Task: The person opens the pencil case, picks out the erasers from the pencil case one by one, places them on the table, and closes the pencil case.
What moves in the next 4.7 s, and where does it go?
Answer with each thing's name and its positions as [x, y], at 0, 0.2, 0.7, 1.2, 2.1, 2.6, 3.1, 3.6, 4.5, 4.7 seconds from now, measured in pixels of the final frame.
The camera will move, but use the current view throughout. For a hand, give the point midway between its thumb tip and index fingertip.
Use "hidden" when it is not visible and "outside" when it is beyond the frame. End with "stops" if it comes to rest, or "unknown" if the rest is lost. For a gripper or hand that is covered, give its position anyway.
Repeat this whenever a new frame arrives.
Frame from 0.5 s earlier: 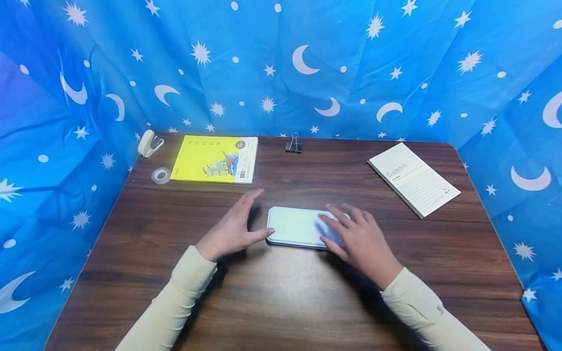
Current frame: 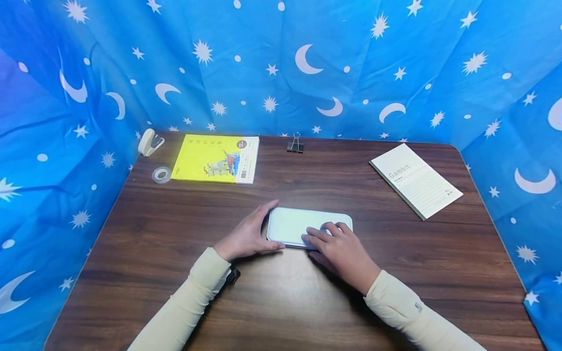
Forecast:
pale mint pencil case: [310, 228] [310, 228] [310, 227] [311, 227] [311, 227] [311, 215] stops
right hand: [311, 242] [314, 241] [311, 239] [311, 236] [358, 234] [357, 180] [349, 184] [353, 179] [343, 228] [338, 226]

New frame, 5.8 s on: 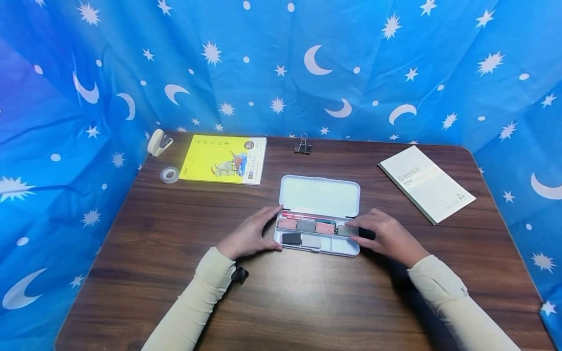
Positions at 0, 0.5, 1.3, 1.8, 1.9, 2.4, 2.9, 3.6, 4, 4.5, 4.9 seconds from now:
gray-green eraser: [348, 231] [346, 230] [371, 213] [391, 212] stops
pink eraser: [325, 228] [325, 228] [325, 228] [325, 228] [325, 228] [325, 228] [325, 228] [323, 227] [324, 227] [324, 226] [335, 221]
right hand: [352, 231] [354, 230] [379, 212] [398, 211] [398, 212] [401, 210] [356, 214] [335, 229] [335, 231] [334, 228] [347, 225]

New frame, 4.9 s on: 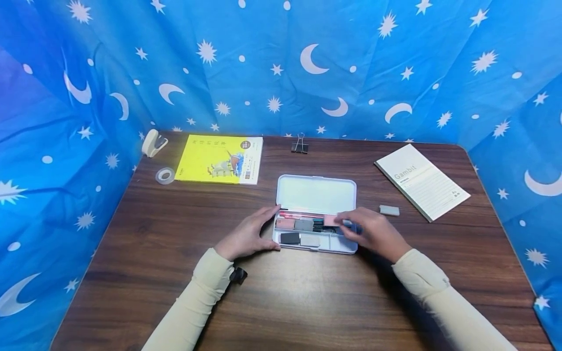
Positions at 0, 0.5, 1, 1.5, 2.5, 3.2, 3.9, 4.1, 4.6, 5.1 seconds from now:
pink eraser: [333, 220] [391, 224] stops
dark gray eraser: [304, 225] [304, 225] [304, 225] [304, 225] [303, 225] [318, 219] [391, 238] stops
right hand: [345, 224] [401, 228] [395, 224] [321, 222] [313, 229] [331, 222] [402, 244] [399, 242] [391, 236] [305, 225]

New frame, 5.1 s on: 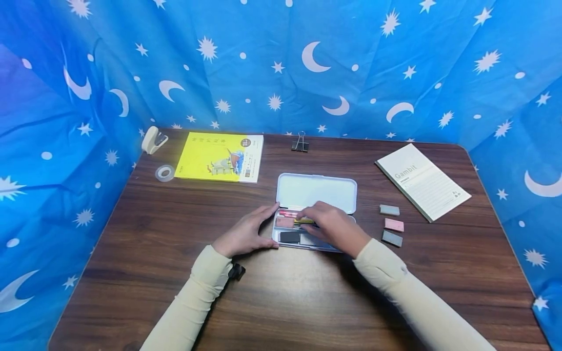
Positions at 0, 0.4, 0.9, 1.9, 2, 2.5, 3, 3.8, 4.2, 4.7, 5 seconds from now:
pink eraser: [284, 222] [284, 221] [284, 221] [387, 254] [389, 254] stops
light gray eraser: [308, 239] [308, 239] [308, 239] [308, 239] [308, 239] [308, 239] [308, 239] [307, 239] [307, 239] [324, 236] [336, 243]
right hand: [305, 224] [294, 220] [294, 223] [399, 260] [401, 260] [400, 257] [329, 239] [321, 242] [321, 242] [338, 240] [354, 246]

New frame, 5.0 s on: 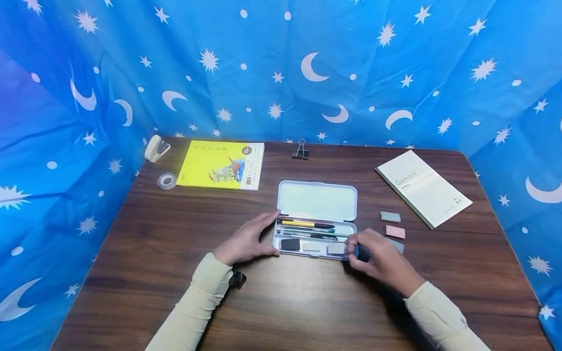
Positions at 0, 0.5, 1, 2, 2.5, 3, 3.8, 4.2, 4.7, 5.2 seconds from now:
light gray eraser: [336, 250] [420, 245] [431, 245] [426, 240] stops
black eraser: [290, 245] [290, 245] [290, 245] [290, 245] [290, 245] [290, 245] [403, 240] [426, 256] stops
right hand: [355, 252] [435, 249] [443, 248] [337, 239] [301, 247] [303, 246] [420, 250] [442, 266] [433, 252] [324, 244]

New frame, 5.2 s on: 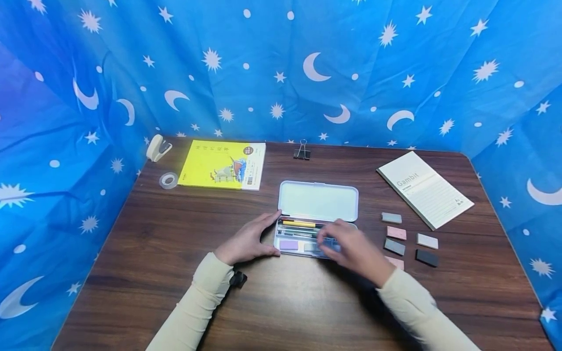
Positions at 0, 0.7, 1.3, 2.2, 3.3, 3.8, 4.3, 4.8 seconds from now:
purple eraser: [289, 245] [288, 245] [289, 244] [419, 254] [436, 275] stops
right hand: [325, 245] [300, 245] [303, 244] [432, 257] [417, 254] [327, 249] [323, 247] [329, 244]

